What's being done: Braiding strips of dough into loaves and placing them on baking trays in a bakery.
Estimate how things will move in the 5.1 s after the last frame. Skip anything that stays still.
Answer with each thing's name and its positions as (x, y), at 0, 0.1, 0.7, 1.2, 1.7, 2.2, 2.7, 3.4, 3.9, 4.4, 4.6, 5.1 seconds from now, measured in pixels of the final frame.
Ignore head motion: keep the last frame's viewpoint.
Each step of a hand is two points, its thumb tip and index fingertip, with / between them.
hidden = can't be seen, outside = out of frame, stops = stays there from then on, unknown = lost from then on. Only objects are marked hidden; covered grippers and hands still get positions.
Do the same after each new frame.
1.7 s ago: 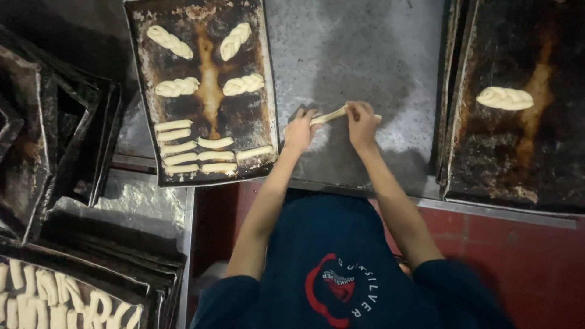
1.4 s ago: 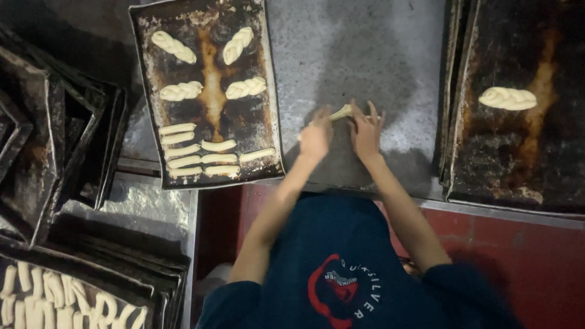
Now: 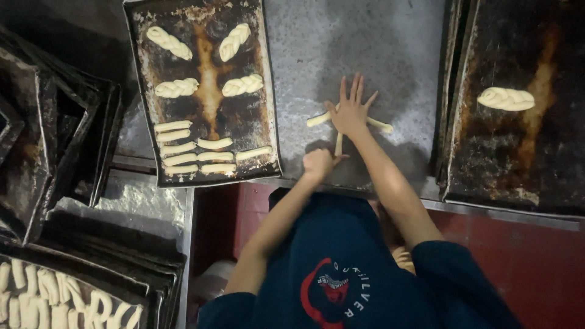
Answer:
three-strand dough braid: (340, 119) (340, 115) (344, 115) (339, 116) (345, 119) (345, 123) (347, 124) (376, 114) (366, 120) (369, 117) (395, 91) outside
left hand: (345, 156)/(325, 157) (335, 149)/(315, 137) (306, 135)/(307, 126) (331, 145)/(329, 135) (356, 135)/(351, 127) (344, 146)/(345, 139) (344, 155)/(349, 140) (356, 119)/(360, 104) (354, 126)/(359, 106) (354, 119)/(359, 104) (376, 90)/(387, 72) unknown
right hand: (326, 102)/(344, 80) (329, 102)/(348, 77) (378, 126)/(382, 116) (382, 124)/(391, 119) (361, 135)/(364, 128) (345, 150)/(343, 143) (353, 146)/(359, 141) (389, 121)/(391, 110) (378, 130)/(381, 117) (381, 123)/(385, 116) (406, 102)/(414, 93) (556, 15)/outside

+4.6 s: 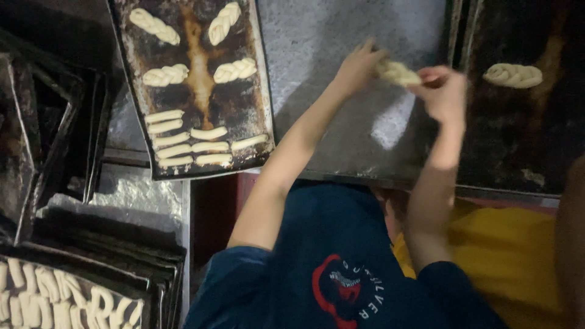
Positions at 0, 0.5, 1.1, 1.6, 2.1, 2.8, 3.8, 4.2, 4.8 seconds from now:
three-strand dough braid: (399, 74) outside outside hidden hidden hidden (535, 14) stops
three-strand dough braid: (165, 126) (165, 126) (165, 126) (165, 126) (178, 123) (200, 128) (339, 94) (351, 89) (351, 95)
right hand: (408, 86)/(417, 75) outside (513, 29)/(532, 22) (268, 71)/(264, 64) (200, 142)/(196, 135) (200, 133)/(199, 122) (345, 102)/(352, 72) (391, 114)/(394, 106) (362, 89)/(362, 85)

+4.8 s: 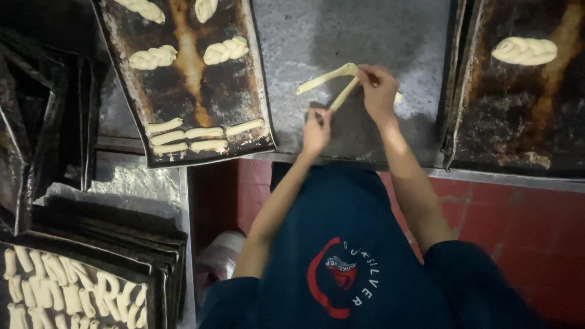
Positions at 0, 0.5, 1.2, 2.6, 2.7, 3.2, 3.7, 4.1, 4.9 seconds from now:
three-strand dough braid: (348, 76) (343, 76) (350, 78) (352, 88) (354, 96) (505, 107) (496, 120) stops
three-strand dough braid: (205, 133) (205, 133) (205, 133) (205, 133) (205, 133) (205, 133) (205, 133) (205, 133) (200, 151)
left hand: (330, 111)/(326, 114) (330, 115)/(313, 105) (337, 123)/(346, 97) (356, 97)/(359, 87) (354, 88)/(367, 78) (491, 128)/(487, 110) (468, 123)/(483, 100) (242, 90)/(237, 82) (163, 157)/(145, 148)
right hand: (359, 70)/(360, 66) (332, 69)/(355, 36) (388, 90)/(394, 84) (352, 110)/(356, 103) (355, 116)/(358, 106) (523, 96)/(536, 90) (536, 102)/(517, 80) (285, 105)/(278, 93) (224, 156)/(219, 140)

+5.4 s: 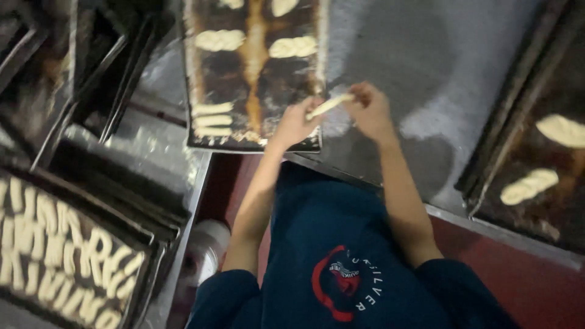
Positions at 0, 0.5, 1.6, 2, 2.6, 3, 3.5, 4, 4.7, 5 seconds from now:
three-strand dough braid: (330, 105) (390, 85) (395, 94) (393, 91) (391, 91) (390, 92) (393, 95) (391, 102) (391, 104) (388, 113)
left hand: (324, 113)/(320, 107) (367, 102)/(372, 81) (379, 85)/(387, 78) (367, 116)/(364, 112) (365, 122)/(350, 102) (347, 103)/(345, 97) (359, 104)/(357, 96) (377, 120)/(374, 104) (374, 142)/(386, 125) (383, 105)/(407, 101)
right hand: (347, 105)/(347, 93) (398, 80)/(406, 71) (387, 132)/(394, 109) (399, 85)/(404, 80) (382, 88)/(417, 57) (431, 120)/(439, 112) (389, 118)/(395, 107) (387, 123)/(390, 120) (376, 134)/(398, 120) (384, 127)/(392, 122)

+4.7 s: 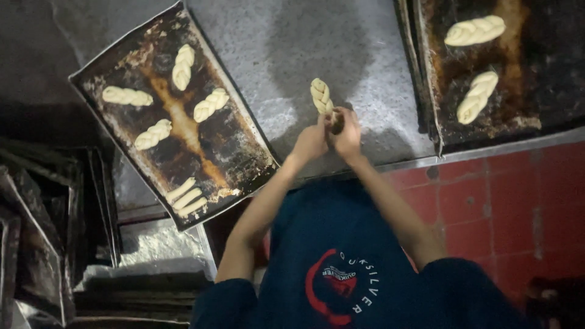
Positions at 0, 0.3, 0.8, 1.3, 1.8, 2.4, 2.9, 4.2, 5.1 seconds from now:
three-strand dough braid: (323, 99) (327, 105) (500, 44) (544, 13) stops
three-strand dough braid: (186, 198) (186, 198) (186, 198) (186, 198) (186, 198) (186, 198) (186, 198) (186, 195) (218, 159)
left hand: (326, 140)/(328, 119) (318, 103)/(336, 87) (470, 64)/(479, 40) (519, 32)/outside outside (480, 104)/(466, 68) (461, 116)/(472, 83) (191, 202)/(181, 198) (231, 176)/(219, 160)
right hand: (327, 130)/(336, 108) (330, 120)/(333, 112) (532, 34)/(547, 30) (574, 10)/(580, 1) outside (485, 47)/(501, 38) (474, 76)/(480, 69) (184, 189)/(179, 182) (222, 170)/(215, 158)

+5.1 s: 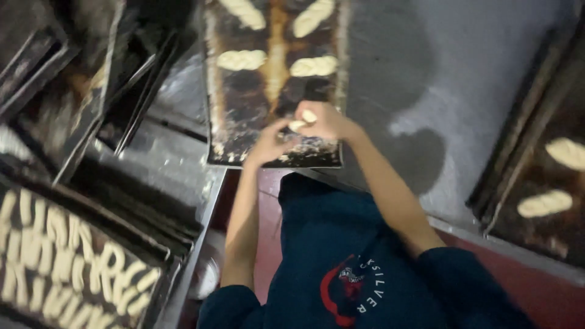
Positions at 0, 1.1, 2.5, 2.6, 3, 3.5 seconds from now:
three-strand dough braid: (302, 121) (410, 119) (410, 125) stops
left hand: (299, 142)/(298, 122) (377, 124)/(380, 114) (393, 157)/(379, 155) (394, 159)/(379, 153) (376, 125)/(381, 114) (393, 150)/(391, 142)
right hand: (298, 132)/(298, 118) (407, 132)/(413, 110) (408, 115)/(413, 102) (398, 112)/(417, 94) (434, 148)/(443, 142) (448, 154)/(455, 154)

